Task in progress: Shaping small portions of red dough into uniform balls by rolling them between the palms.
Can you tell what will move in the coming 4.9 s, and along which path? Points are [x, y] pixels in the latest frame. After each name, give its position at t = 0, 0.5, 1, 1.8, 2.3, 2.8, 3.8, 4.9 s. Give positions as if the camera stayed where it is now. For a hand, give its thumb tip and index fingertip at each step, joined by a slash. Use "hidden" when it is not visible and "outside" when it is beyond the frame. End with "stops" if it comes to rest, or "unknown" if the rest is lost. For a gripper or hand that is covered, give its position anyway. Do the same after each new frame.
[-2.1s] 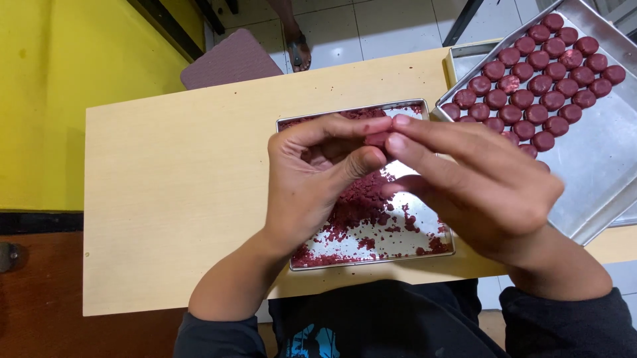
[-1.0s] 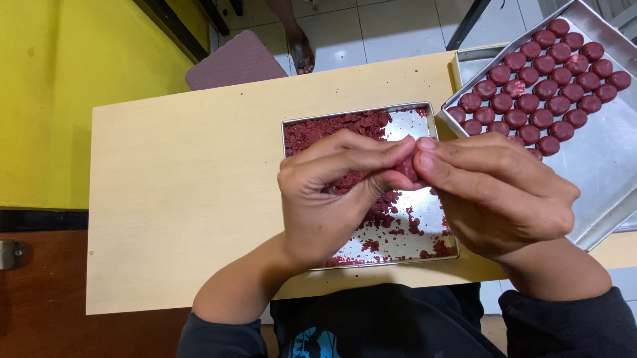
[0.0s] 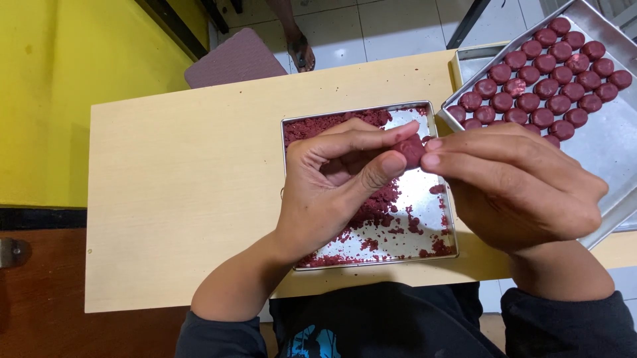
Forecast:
red dough ball: [409, 152] [408, 146] [407, 157] [424, 161] [410, 156] [400, 147] [414, 157] hidden
left hand: [402, 164]/[408, 131] [394, 154]/[402, 122] [404, 173]/[404, 139] [410, 179]/[402, 145] [404, 171]/[393, 151] [395, 159]/[391, 134] [409, 175]/[405, 142] [336, 110]/[372, 70]
right hand: [433, 153]/[430, 158] [451, 148]/[460, 130] [434, 165]/[418, 154] [421, 168]/[436, 142] [411, 161]/[416, 136] [410, 164]/[410, 134] [418, 156]/[432, 145] [347, 193]/[336, 191]

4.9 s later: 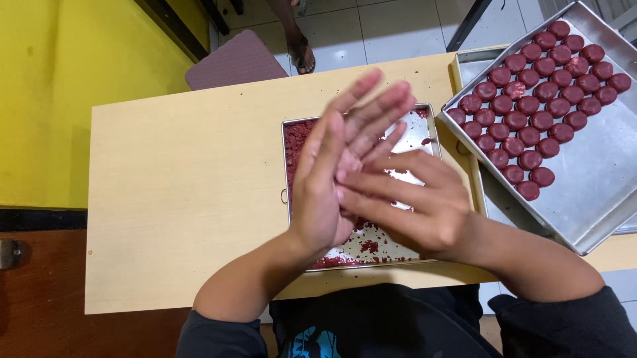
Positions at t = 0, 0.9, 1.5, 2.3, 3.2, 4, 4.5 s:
left hand: [338, 114]/[373, 74] [389, 153]/[417, 116] [388, 228]/[379, 135] [369, 285]/[367, 163] [361, 195]/[375, 111] [350, 147]/[388, 116] [339, 135]/[381, 120]
right hand: [348, 196]/[337, 194] [391, 277]/[400, 143] [394, 246]/[340, 122] [363, 311]/[322, 217] [396, 315]/[333, 177] [367, 344]/[306, 251] [367, 279]/[344, 159]

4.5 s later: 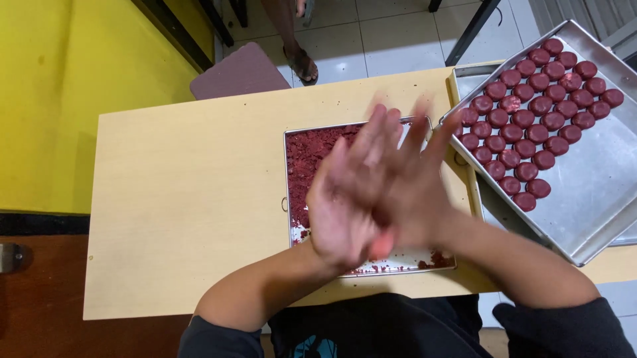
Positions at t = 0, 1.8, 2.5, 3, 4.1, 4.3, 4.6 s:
red dough ball: hidden hidden [355, 196] [321, 186] [326, 189] [329, 204] [327, 183]
left hand: [342, 144]/[383, 130] [411, 113]/[433, 124] [335, 135]/[376, 90] [283, 120]/[333, 64] [286, 112]/[349, 67] [301, 117]/[350, 74] [296, 115]/[352, 70]
right hand: [368, 284]/[347, 166] [375, 342]/[313, 277] [365, 210]/[351, 186] [347, 228]/[322, 184] [366, 217]/[331, 157] [333, 211]/[337, 196] [352, 261]/[324, 196]

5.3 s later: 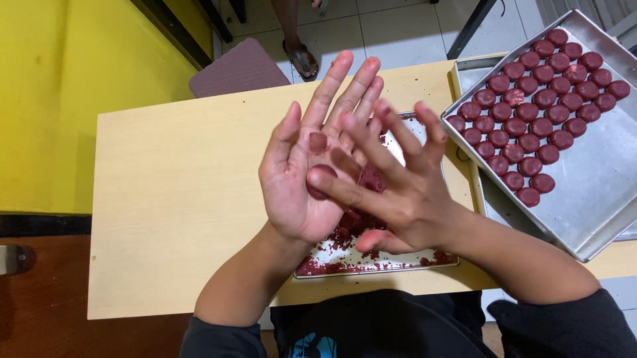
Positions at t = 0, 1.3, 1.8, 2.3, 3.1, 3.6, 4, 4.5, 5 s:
red dough ball: [321, 181] [319, 181] [346, 170] [330, 179] [346, 187] [345, 188] [348, 187] [369, 201] [558, 148]
left hand: [295, 106]/[347, 56] [280, 108]/[339, 53] [312, 109]/[368, 74] [290, 109]/[353, 58] [315, 114]/[381, 72] [323, 110]/[392, 80] [324, 109]/[392, 80] [328, 100]/[372, 68] [309, 71]/[299, 69]
right hand: [359, 254]/[312, 177] [350, 259]/[304, 188] [341, 186]/[349, 171] [369, 262]/[317, 183] [337, 209]/[330, 189] [347, 202]/[327, 203] [349, 202]/[329, 189] [367, 203]/[355, 203] [579, 140]/[567, 115]

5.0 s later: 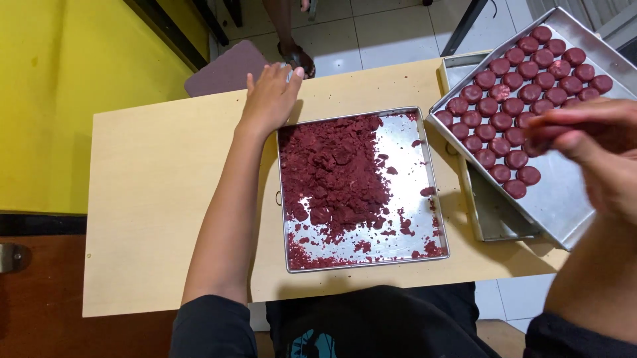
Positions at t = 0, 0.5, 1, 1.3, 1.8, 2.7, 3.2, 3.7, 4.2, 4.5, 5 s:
red dough ball: [540, 139] [561, 154] [546, 171] [542, 162] stops
red dough lump: hidden hidden hidden hidden hidden [377, 162] [401, 170] [388, 160] [366, 149] [370, 165] [357, 170]
left hand: [300, 70]/[292, 69] [302, 69]/[297, 98] [297, 76]/[296, 93] [332, 83]/[320, 72] [343, 123]/[350, 99] [329, 187]/[342, 148] [337, 201]/[353, 165] [337, 202]/[354, 168] [338, 193]/[345, 159] [354, 175]/[349, 134] [366, 179]/[363, 155]
right hand: [561, 132]/[549, 107] [562, 150]/[561, 136] [557, 161]/[554, 156] [451, 176]/[443, 154] [341, 164]/[337, 149] [370, 154]/[359, 156] [410, 123]/[406, 180] [398, 128]/[384, 150] [379, 144]/[356, 139] [366, 175]/[361, 154] [369, 170]/[353, 167]

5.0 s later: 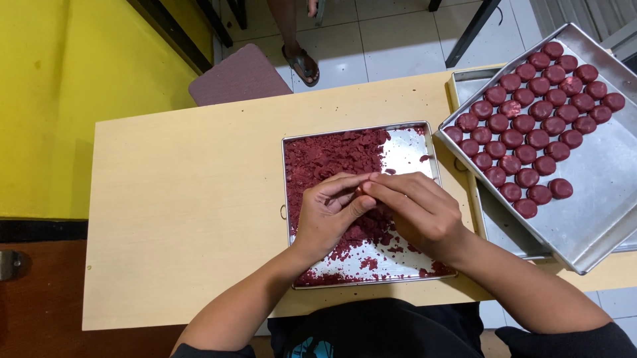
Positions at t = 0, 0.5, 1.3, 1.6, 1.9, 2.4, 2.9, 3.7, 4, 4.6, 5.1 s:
red dough lump: [366, 190] [374, 180] [371, 178] [373, 184] [368, 188] [398, 163] [394, 158] [373, 185] [369, 188] stops
left hand: [375, 199]/[372, 174] [368, 189]/[367, 167] [361, 181]/[364, 159] [363, 185]/[365, 168] [373, 193]/[368, 173] [364, 181]/[358, 164] [361, 187]/[358, 179] [368, 187]/[364, 173] [370, 187]/[371, 175] [369, 189]/[364, 179] [371, 192]/[368, 182]
right hand: [379, 191]/[363, 189] [391, 180]/[382, 160] [383, 184]/[382, 151] [374, 193]/[367, 172] [381, 193]/[368, 186] [392, 172]/[391, 148] [404, 159]/[387, 146] [375, 193]/[368, 165] [370, 195]/[362, 178] [374, 192]/[362, 182] [374, 198]/[365, 191]

